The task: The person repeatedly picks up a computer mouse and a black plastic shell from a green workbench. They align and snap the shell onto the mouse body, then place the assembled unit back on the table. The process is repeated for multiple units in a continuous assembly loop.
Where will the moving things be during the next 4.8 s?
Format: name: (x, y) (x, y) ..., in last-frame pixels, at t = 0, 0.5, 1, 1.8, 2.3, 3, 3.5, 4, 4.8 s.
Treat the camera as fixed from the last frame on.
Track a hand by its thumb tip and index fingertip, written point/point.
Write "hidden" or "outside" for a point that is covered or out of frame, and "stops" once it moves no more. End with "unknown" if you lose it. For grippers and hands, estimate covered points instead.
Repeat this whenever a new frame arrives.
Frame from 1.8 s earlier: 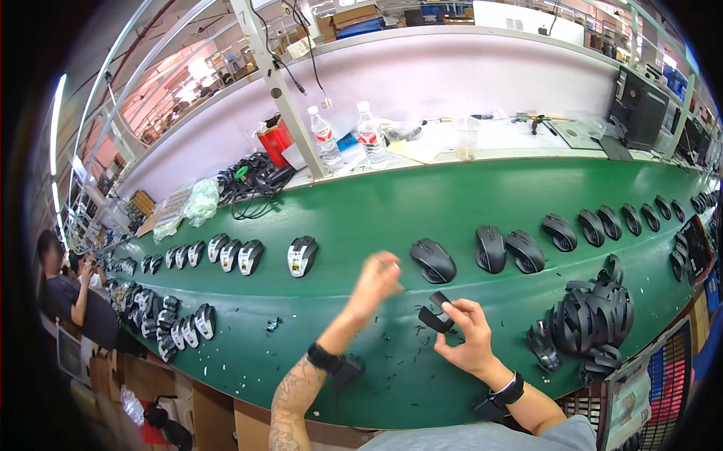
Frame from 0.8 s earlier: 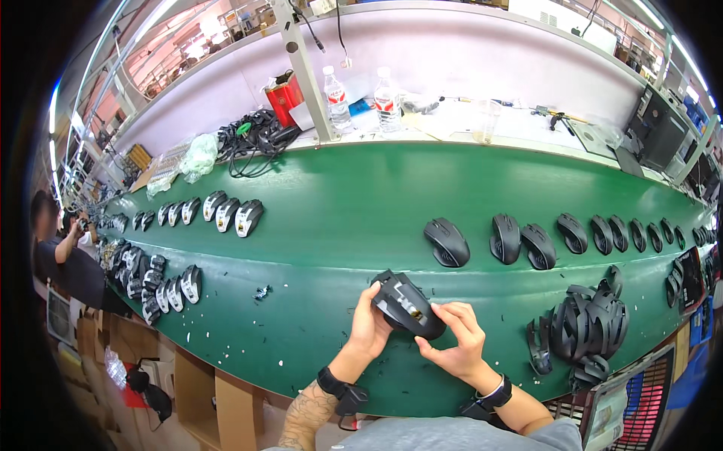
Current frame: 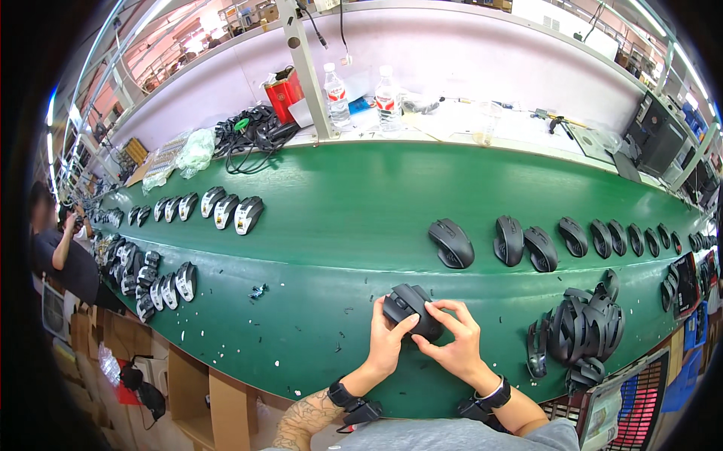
black and silver mouse body: (409, 312) (397, 305) (399, 308) (410, 311) (416, 299) (439, 248) stops
black plastic mouse shell: (416, 312) (405, 304) (407, 307) (416, 308) (419, 295) (439, 248) stops
black plastic mouse shell: (537, 348) (537, 348) (537, 348) (537, 348) (537, 348) (537, 348) (500, 332) (446, 307) (433, 320)
left hand: (416, 317)/(398, 296) (401, 309)/(388, 290) (403, 312)/(388, 293) (367, 290)/(389, 302) (419, 317)/(425, 332) (468, 271)/(458, 269) (531, 327)/(526, 325) (436, 284)/(440, 273) (426, 309)/(426, 313)
right hand: (420, 337)/(428, 305) (435, 312)/(428, 313) (434, 315)/(433, 326) (425, 335)/(430, 298) (430, 318)/(425, 306) (425, 347)/(428, 341) (445, 365)/(447, 363) (483, 313)/(512, 275) (438, 333)/(449, 298)

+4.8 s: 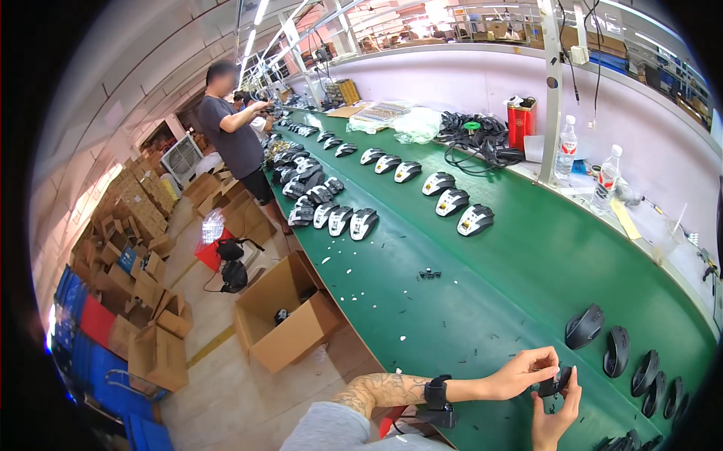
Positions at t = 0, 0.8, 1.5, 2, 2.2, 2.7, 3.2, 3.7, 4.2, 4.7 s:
black and silver mouse body: (474, 220) (481, 217) (518, 315) (539, 365) (537, 365) (531, 356) (530, 361) (530, 365) (542, 362) (546, 363)
black plastic mouse shell: (554, 381) (557, 376) (550, 374) (539, 368) (536, 368) (531, 359) (530, 364) (531, 365) (541, 364) (545, 365)
left hand: (556, 369)/(552, 373) (488, 226)/(467, 208) (519, 303)/(520, 303) (527, 370)/(528, 355) (531, 382)/(528, 352) (522, 367)/(523, 342) (505, 327)/(519, 341) (508, 330)/(508, 359) (514, 338)/(518, 361) (514, 337)/(523, 343)
right hand: (540, 396)/(571, 373) (540, 394)/(558, 374) (531, 393)/(563, 372) (518, 391)/(550, 370) (517, 391)/(548, 367) (537, 381)/(532, 385) (543, 380)/(536, 387) (548, 378)/(536, 379) (557, 378)/(547, 376) (558, 380)/(551, 378)

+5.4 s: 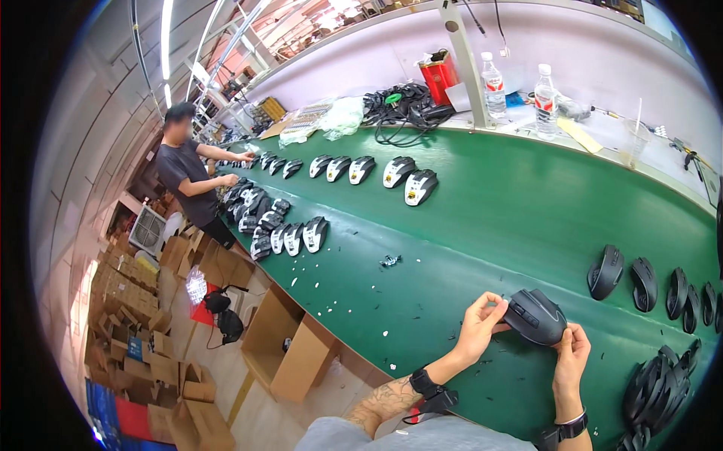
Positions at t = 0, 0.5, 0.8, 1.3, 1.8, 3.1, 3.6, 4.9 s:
black and silver mouse body: (534, 317) (538, 317) (539, 319) (532, 323) (527, 330) (532, 320) (532, 332) (546, 325)
black plastic mouse shell: (539, 317) (543, 317) (543, 319) (537, 324) (530, 333) (533, 323) (534, 335) (551, 324)
left hand: (503, 302)/(504, 305) (506, 307)/(506, 302) (506, 304)/(504, 301) (503, 298)/(507, 307) (483, 323)/(493, 317) (502, 319)/(505, 315) (493, 328)/(514, 313) (509, 287)/(523, 306)
right hand: (567, 326)/(558, 328) (572, 328)/(566, 327) (571, 329)/(563, 329) (569, 332)/(566, 326) (559, 349)/(561, 337) (571, 342)/(572, 333) (565, 358)/(568, 345) (564, 326)/(551, 333)

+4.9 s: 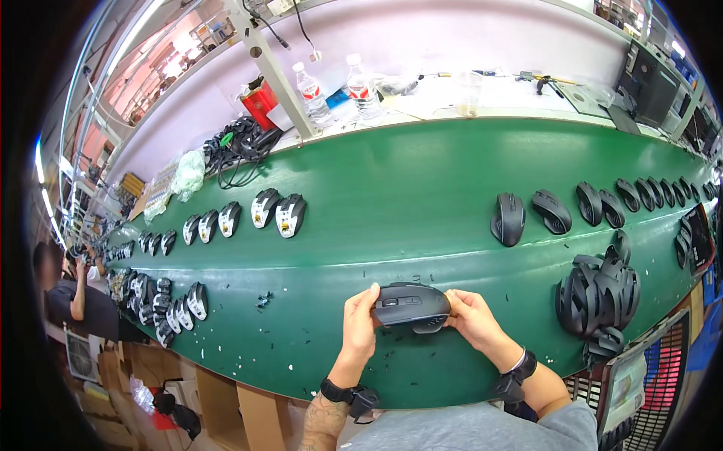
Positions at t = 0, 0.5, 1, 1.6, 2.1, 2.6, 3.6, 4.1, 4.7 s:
black and silver mouse body: (411, 307) (423, 284) (433, 217) (462, 210) stops
black and silver mouse body: (290, 215) (290, 215) (290, 215) (290, 215) (290, 215) (290, 215) (315, 198) (384, 284) (431, 294)
black plastic mouse shell: (416, 303) (426, 278) (436, 216) (462, 210) stops
black plastic mouse shell: hidden hidden hidden (567, 306) (526, 293) (441, 286) (447, 282) (430, 296) (427, 297)
left hand: (367, 283)/(391, 293) (431, 303)/(430, 312) (426, 223)/(419, 237) (559, 287)/(567, 271) (526, 268)/(521, 278) (413, 260)/(423, 274) (333, 205)/(300, 199) (367, 271)/(378, 268) (425, 302)/(413, 284)
right hand: (448, 291)/(437, 303) (460, 279)/(443, 286) (465, 278)/(453, 277) (444, 343)/(456, 343) (439, 338)/(450, 331) (438, 308)/(455, 263) (446, 302)/(445, 282) (429, 322)/(446, 283) (427, 321)/(439, 286)

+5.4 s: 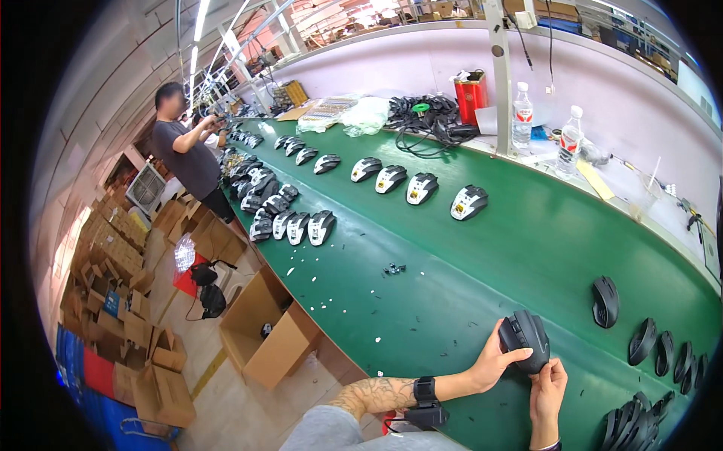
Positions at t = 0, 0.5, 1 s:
black and silver mouse body: (523, 341) (523, 346) (544, 346)
left hand: (529, 349)/(522, 323) (509, 322)/(518, 328) (505, 325)/(520, 345)
right hand: (550, 360)/(542, 367) (541, 365)/(540, 368) (558, 357)/(540, 353)

